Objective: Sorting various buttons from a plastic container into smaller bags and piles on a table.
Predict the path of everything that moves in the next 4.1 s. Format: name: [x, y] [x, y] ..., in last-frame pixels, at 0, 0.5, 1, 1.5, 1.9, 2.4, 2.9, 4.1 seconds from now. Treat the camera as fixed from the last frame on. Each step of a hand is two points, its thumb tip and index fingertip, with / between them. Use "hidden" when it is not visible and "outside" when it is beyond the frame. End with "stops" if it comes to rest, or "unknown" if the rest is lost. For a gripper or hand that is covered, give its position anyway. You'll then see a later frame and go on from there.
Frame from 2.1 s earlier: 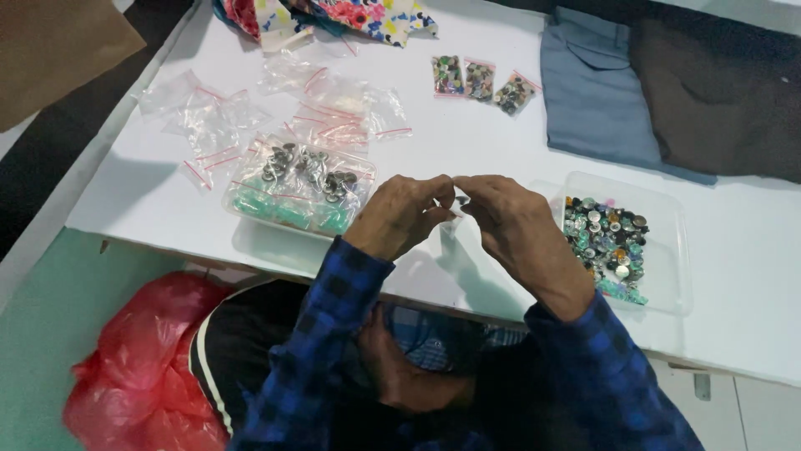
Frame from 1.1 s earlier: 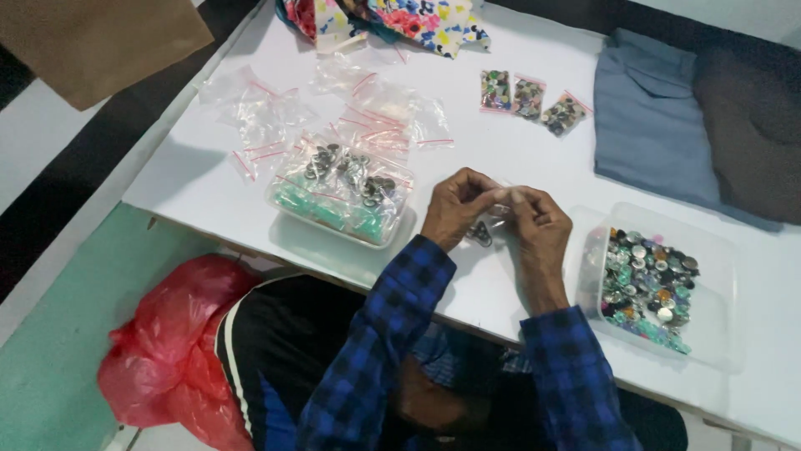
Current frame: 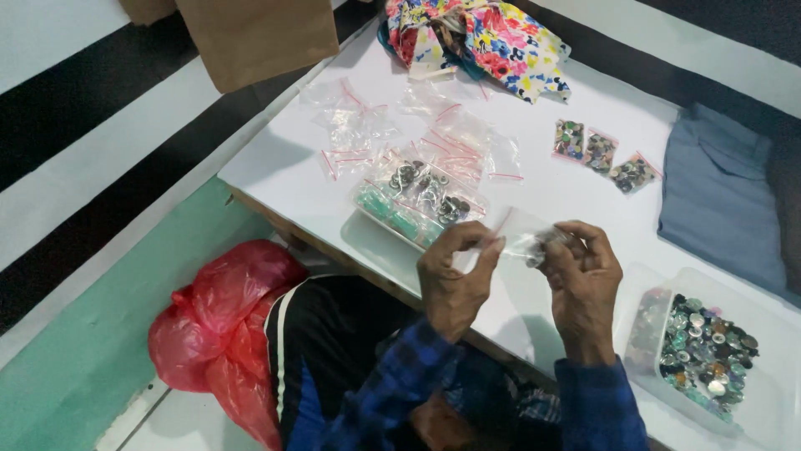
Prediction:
small zip bag of dark metal buttons: [528, 239] [433, 192] hidden hidden hidden hidden hidden [450, 213]
left hand: [500, 238]/[491, 239] [437, 222]/[412, 207] [420, 224]/[415, 208] [417, 227]/[413, 210] [420, 233]/[415, 211] [430, 238]/[408, 205] [447, 256]/[420, 213] [668, 341]/[700, 337]
right hand: [552, 243]/[562, 228] [427, 160]/[423, 141] [416, 203]/[413, 171] [414, 204]/[410, 174] [414, 207]/[416, 171] [415, 207]/[423, 167] [436, 204]/[443, 190] [776, 371]/[760, 356]

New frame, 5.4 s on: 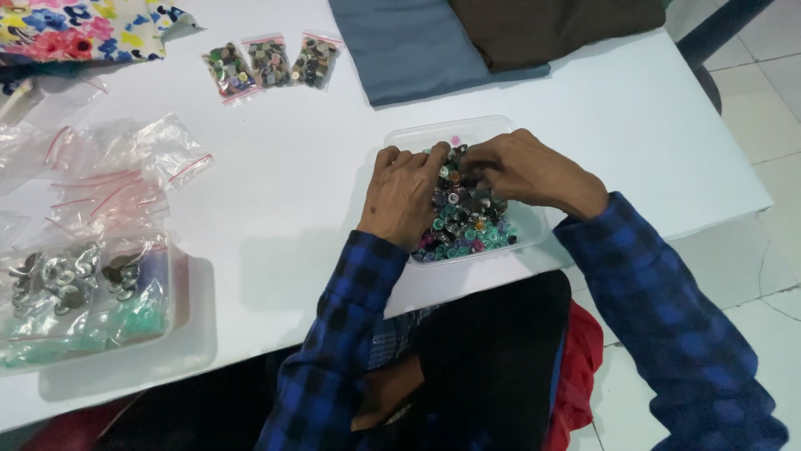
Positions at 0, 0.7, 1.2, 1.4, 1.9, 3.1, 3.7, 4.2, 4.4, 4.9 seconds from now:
left hand: [415, 196]/[444, 156] [415, 192]/[442, 159] [391, 210]/[416, 184] [378, 211]/[402, 180] [369, 215]/[396, 172] [393, 207]/[397, 188] [380, 202]/[392, 186] [393, 211]/[396, 196] [403, 213]/[401, 214] [408, 214]/[402, 215]
right hand: [475, 173]/[461, 172] [469, 174]/[456, 161] [437, 212]/[426, 202] [425, 208]/[409, 197] [421, 215]/[406, 203] [414, 200]/[398, 195] [418, 194]/[410, 179] [438, 212]/[426, 200] [429, 198]/[411, 186] [451, 221]/[441, 220]

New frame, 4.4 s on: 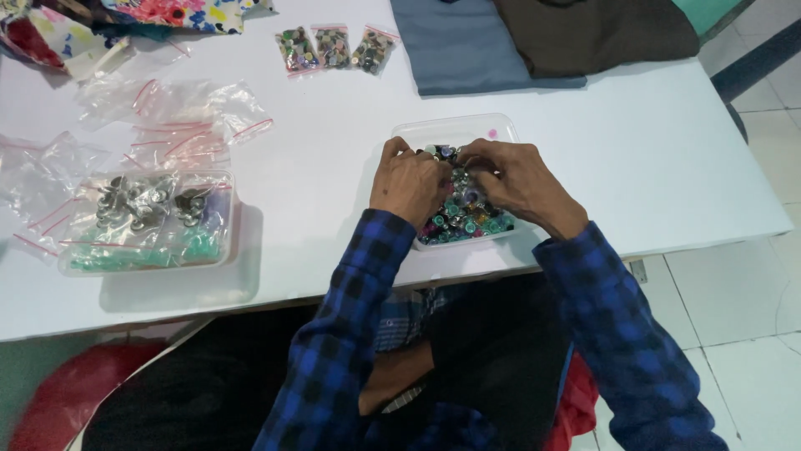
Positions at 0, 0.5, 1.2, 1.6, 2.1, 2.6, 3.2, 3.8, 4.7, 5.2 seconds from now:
left hand: [445, 189]/[443, 189] [449, 191]/[442, 191] [443, 190]/[442, 191] [443, 190]/[441, 190] [432, 188]/[444, 181] [429, 189]/[443, 182] [436, 189]/[443, 179] [442, 194]/[453, 178] [433, 180]/[456, 165] [353, 174]/[358, 177]
right hand: [474, 172]/[458, 159] [488, 200]/[478, 199] [478, 203]/[463, 196] [482, 195]/[463, 194] [476, 201]/[458, 194] [472, 180]/[467, 174] [477, 207]/[460, 198] [468, 190]/[460, 186] [483, 190]/[465, 177] [412, 202]/[403, 182]

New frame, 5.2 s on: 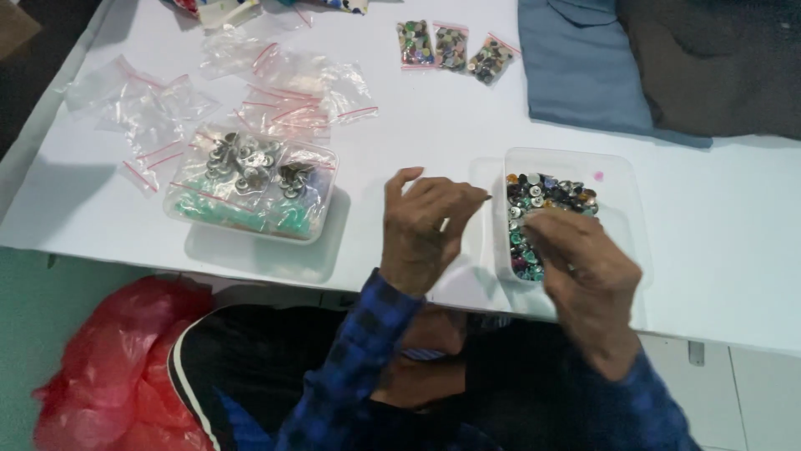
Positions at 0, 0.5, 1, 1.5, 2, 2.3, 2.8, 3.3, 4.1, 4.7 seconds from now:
dark brown round button: [488, 197] [408, 204] [411, 207] [414, 205] [418, 210] stops
dark brown round button: hidden [414, 205] [418, 205] [421, 207] [428, 214] stops
left hand: [477, 195]/[483, 200] [400, 203]/[406, 200] [404, 207]/[415, 199] [412, 205]/[414, 192] [415, 216]/[410, 188] [466, 229]/[473, 221] [518, 227]/[531, 223] [564, 234]/[568, 220] [543, 219]/[551, 217] [541, 216]/[551, 215]
right hand: [529, 239]/[530, 218] [416, 212]/[413, 205] [422, 209]/[423, 196] [426, 209]/[428, 195] [437, 233]/[450, 197] [488, 306]/[484, 285] [541, 233]/[526, 228] [584, 234]/[574, 205] [587, 228]/[577, 217] [581, 231]/[562, 222]

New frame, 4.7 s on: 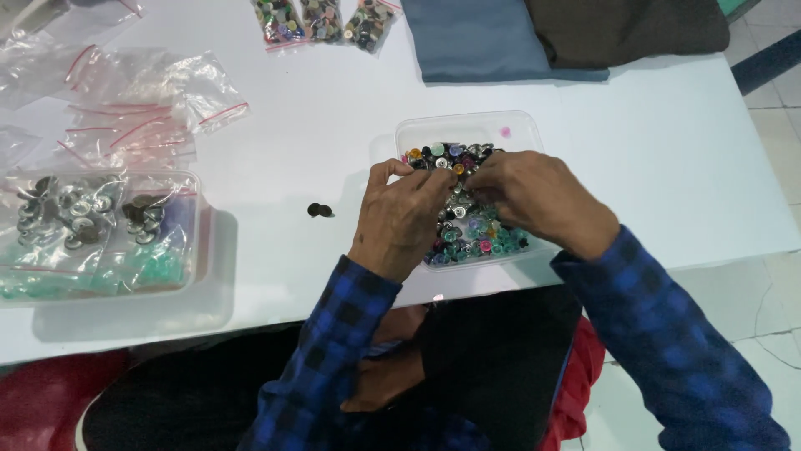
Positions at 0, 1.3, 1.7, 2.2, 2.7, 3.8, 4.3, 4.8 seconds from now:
dark brown round button: hidden hidden [302, 244] [308, 220] [319, 233] [318, 237] [327, 237] [327, 237]
dark brown round button: hidden hidden [315, 257] [334, 220] [330, 234] [330, 237] stops
left hand: [441, 188]/[450, 185] [417, 193]/[443, 198] [298, 249]/[295, 247] [312, 234]/[309, 212] [322, 248]/[321, 224] [321, 250]/[317, 224] [329, 243]/[314, 207] [391, 225]/[384, 214]
right hand: [486, 194]/[467, 188] [457, 211]/[452, 191] [324, 258]/[315, 258] [324, 233]/[324, 203] [338, 245]/[336, 223] [336, 241]/[326, 224] [340, 235]/[341, 202] [447, 247]/[442, 240]

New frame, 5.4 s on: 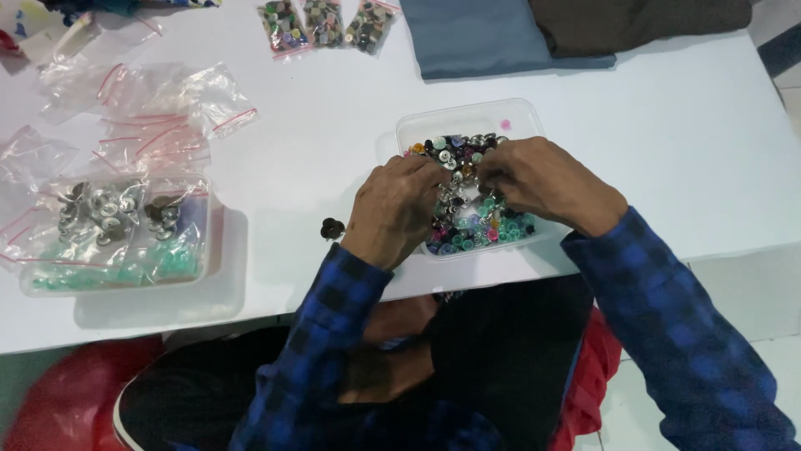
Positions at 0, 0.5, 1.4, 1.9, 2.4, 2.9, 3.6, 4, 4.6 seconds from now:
left hand: [435, 189]/[445, 182] [436, 184]/[452, 174] [452, 193]/[453, 187] [452, 189]/[460, 183] [450, 184]/[456, 183] [445, 182]/[447, 181] stops
right hand: [493, 183]/[479, 181] [478, 174]/[466, 166] [457, 183]/[461, 173] [460, 184]/[453, 174] [480, 198]/[469, 196] [473, 192]/[459, 188] [500, 209]/[491, 197] [485, 179]/[472, 163] [506, 168]/[494, 159]

